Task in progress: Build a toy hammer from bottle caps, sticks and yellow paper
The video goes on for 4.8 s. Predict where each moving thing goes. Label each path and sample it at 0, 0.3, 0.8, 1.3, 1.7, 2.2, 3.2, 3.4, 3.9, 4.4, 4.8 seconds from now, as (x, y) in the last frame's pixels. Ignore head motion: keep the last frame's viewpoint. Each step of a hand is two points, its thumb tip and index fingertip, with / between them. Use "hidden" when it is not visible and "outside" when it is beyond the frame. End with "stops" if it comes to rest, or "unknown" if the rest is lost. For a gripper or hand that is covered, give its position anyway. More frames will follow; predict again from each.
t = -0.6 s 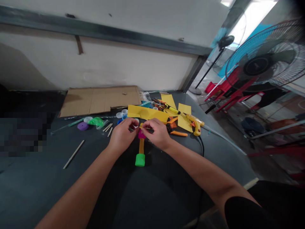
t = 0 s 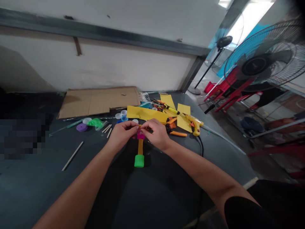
left hand: (140, 128)/(140, 128) (141, 128)/(140, 127) (139, 129)/(139, 127) (139, 129)/(139, 128) (136, 130)/(140, 129) (135, 131)/(140, 128) (139, 127)/(139, 130) stops

